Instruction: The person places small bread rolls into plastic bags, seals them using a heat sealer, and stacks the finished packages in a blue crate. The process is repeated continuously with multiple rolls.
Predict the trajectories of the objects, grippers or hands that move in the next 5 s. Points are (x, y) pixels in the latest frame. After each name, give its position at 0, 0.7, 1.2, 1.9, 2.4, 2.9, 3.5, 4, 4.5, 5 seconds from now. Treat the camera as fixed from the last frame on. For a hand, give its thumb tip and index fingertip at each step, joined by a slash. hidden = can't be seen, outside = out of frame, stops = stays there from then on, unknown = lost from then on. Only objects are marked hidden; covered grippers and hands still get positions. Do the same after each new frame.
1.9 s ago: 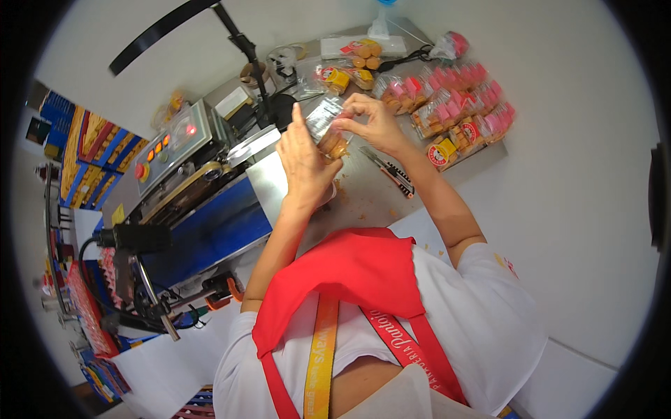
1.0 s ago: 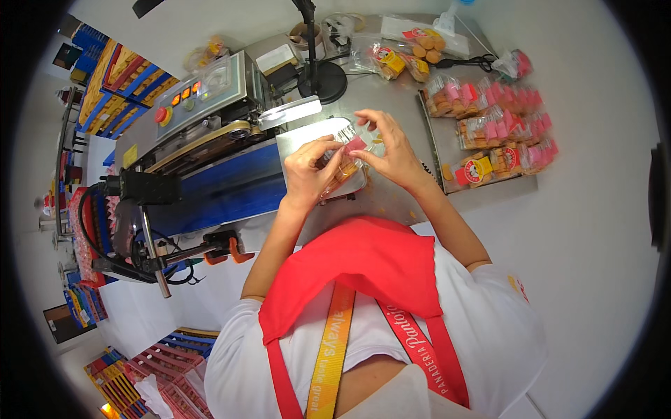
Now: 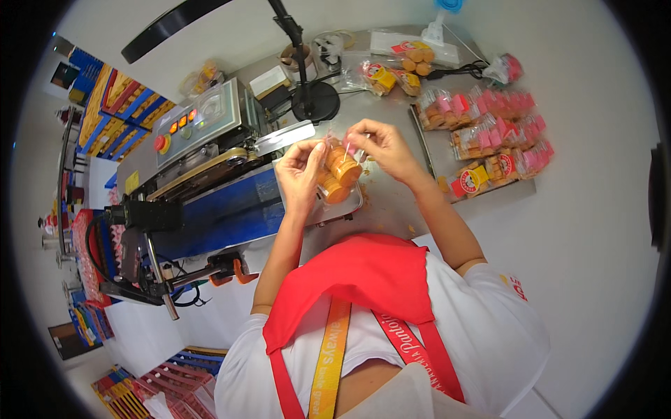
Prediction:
clear bag of bread rolls with red and yellow label: (339, 171) (339, 179) (332, 184) (334, 150) (420, 50) (442, 71) stops
clear bag of bread rolls with red and yellow label: (471, 180) (471, 180) (471, 180) (471, 180) (471, 180) (471, 180) (475, 175) (370, 193) (299, 178) (306, 172)
left hand: (322, 146)/(323, 145) (335, 155)/(334, 153) (328, 155)/(329, 153) (316, 139)/(316, 138) (333, 126)/(322, 96) (319, 167)/(318, 158) (372, 200)/(377, 195) (377, 199)/(382, 157) (307, 166)/(299, 132) (320, 172)/(296, 143)
right hand: (346, 144)/(347, 142) (345, 150)/(348, 144) (344, 143)/(344, 134) (351, 159)/(347, 114) (420, 53)/(433, 37) (465, 80)/(467, 70) (468, 176)/(475, 177) (432, 157)/(429, 145) (329, 168)/(362, 115) (328, 166)/(326, 147)

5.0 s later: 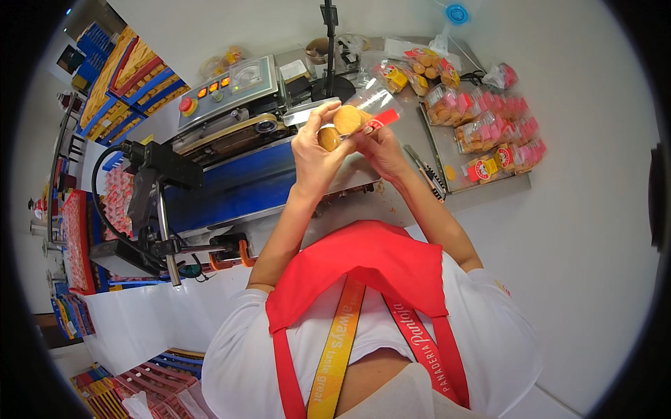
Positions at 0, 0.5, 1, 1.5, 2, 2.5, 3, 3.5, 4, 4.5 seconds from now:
clear bag of bread rolls with red and yellow label: (353, 118) (329, 116) (339, 136) (339, 134) (339, 148) (371, 121) (429, 90) (464, 89) (439, 75) (389, 75)
left hand: (355, 132)/(336, 104) (308, 114)/(316, 97) (323, 127)/(316, 123) (318, 123)/(317, 119) (323, 118)/(318, 112) (362, 96)/(352, 83) (410, 101)/(394, 49) (454, 110)/(439, 70) (432, 93)/(394, 57) (364, 65)/(369, 68)
right hand: (358, 133)/(355, 119) (342, 147)/(365, 114) (356, 119)/(360, 118) (355, 113)/(354, 114) (357, 117)/(356, 117) (374, 110)/(376, 104) (437, 89)/(426, 83) (456, 100)/(444, 95) (438, 91)/(433, 93) (429, 75)/(425, 73)

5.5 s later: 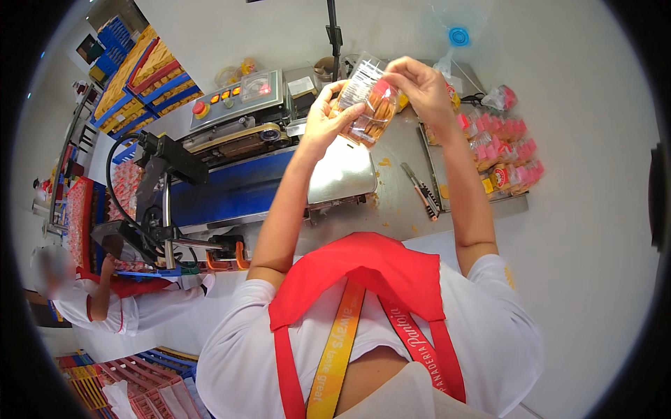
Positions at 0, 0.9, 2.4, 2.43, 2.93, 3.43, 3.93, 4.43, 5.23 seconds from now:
clear bag of bread rolls with red and yellow label: (368, 103) (410, 66) (322, 133) (322, 133) (327, 135) (322, 141) (320, 133) (317, 147) (313, 146)
left hand: (364, 106)/(351, 83) (399, 84)/(379, 50) (329, 141)/(302, 121) (328, 140)/(305, 123) (316, 134)/(314, 134) (311, 148)/(315, 141) (315, 136)/(314, 129) (310, 135)/(303, 125) (304, 143)/(302, 130)
right hand: (386, 77)/(386, 77) (422, 84)/(403, 87) (348, 139)/(355, 131) (350, 136)/(355, 130) (349, 127)/(347, 125) (349, 135)/(346, 134) (349, 129)/(347, 129) (341, 131)/(351, 119) (306, 141)/(309, 128)

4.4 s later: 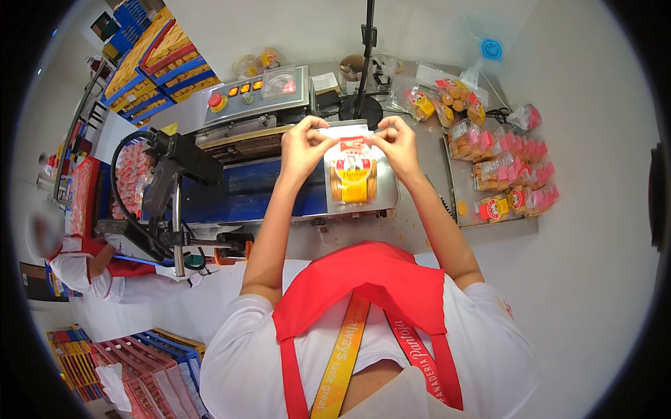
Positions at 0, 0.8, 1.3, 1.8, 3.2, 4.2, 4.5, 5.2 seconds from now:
clear bag of bread rolls with red and yellow label: (353, 171) (344, 162) (325, 158) (183, 197) (183, 197) (183, 197) (183, 197) hidden
clear bag of bread rolls with red and yellow label: (494, 208) (494, 208) (494, 208) (490, 198) (352, 143) (348, 173) (352, 173) (349, 154)
left hand: (335, 141)/(328, 130) (327, 148)/(325, 133) (297, 180)/(290, 155) (347, 183)/(341, 148) (335, 139)/(361, 134) (347, 177)/(332, 156) (355, 173)/(344, 151) (348, 150)/(342, 131)
right hand: (368, 139)/(379, 127) (329, 145)/(332, 131) (342, 143)/(345, 131) (488, 206)/(491, 204) (393, 118)/(408, 88) (382, 173)/(355, 155) (377, 176)/(350, 155) (370, 168)/(365, 144)

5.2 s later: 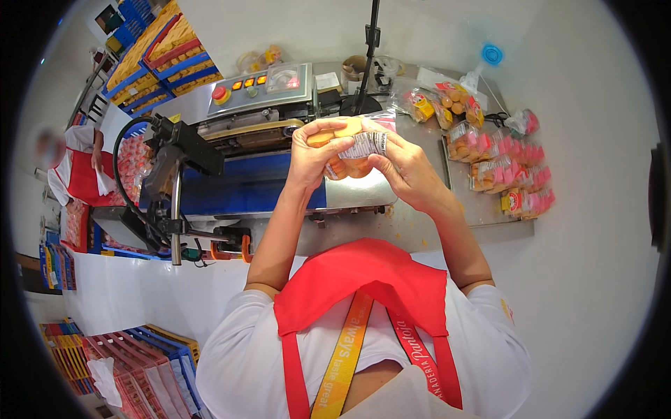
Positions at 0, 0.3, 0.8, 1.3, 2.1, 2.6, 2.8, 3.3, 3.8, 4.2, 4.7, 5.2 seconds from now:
clear bag of bread rolls with red and yellow label: (352, 145) (365, 148) (396, 162) (404, 161) (376, 130) (373, 143) (369, 141) (362, 152) (353, 149) (349, 154) (322, 156) (310, 150)
left hand: (350, 143)/(345, 125) (350, 132)/(348, 119) (384, 175)/(388, 129) (359, 154)/(367, 117) (354, 140)/(342, 105) (354, 139)/(350, 132) (348, 137)/(348, 133) (344, 134)/(340, 124) (334, 127)/(331, 121) (331, 129)/(331, 124) (310, 174)/(299, 144) (290, 173)/(279, 143)
right hand: (371, 160)/(368, 137) (376, 159)/(376, 138) (392, 115)/(391, 120) (410, 135)/(403, 127) (377, 150)/(406, 115) (386, 135)/(388, 131) (384, 132)/(384, 130) (378, 136)/(378, 132) (362, 125)/(368, 121) (346, 134)/(351, 128) (300, 146)/(312, 135) (465, 138)/(472, 134)

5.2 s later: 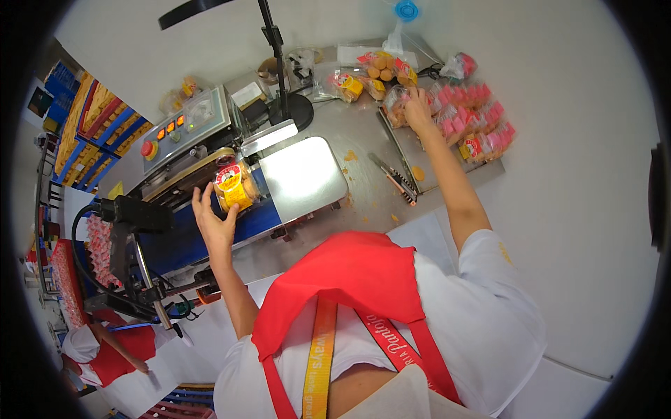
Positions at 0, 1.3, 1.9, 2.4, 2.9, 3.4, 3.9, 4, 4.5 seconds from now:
clear bag of bread rolls with red and yellow label: (235, 185) (168, 242) (168, 242) (168, 242) (168, 242) hidden hidden hidden hidden
clear bag of bread rolls with red and yellow label: (399, 106) (301, 140) (281, 148) (268, 152) (282, 169) (284, 169) (283, 172) (284, 170) (282, 160)
left hand: (236, 206)/(214, 182) (285, 146)/(292, 125) (286, 164)/(263, 145) (253, 156)/(243, 151) (258, 160)/(261, 158) (259, 158)/(260, 148) (259, 151)/(247, 146) (259, 147)/(247, 144) (258, 144)/(255, 139)
right hand: (397, 102)/(402, 95) (327, 71)/(333, 49) (298, 155)/(305, 125) (284, 138)/(286, 136) (290, 144)/(291, 142) (294, 138)/(291, 138) (292, 138)/(299, 122) (288, 136)/(299, 119) (282, 131)/(284, 130)

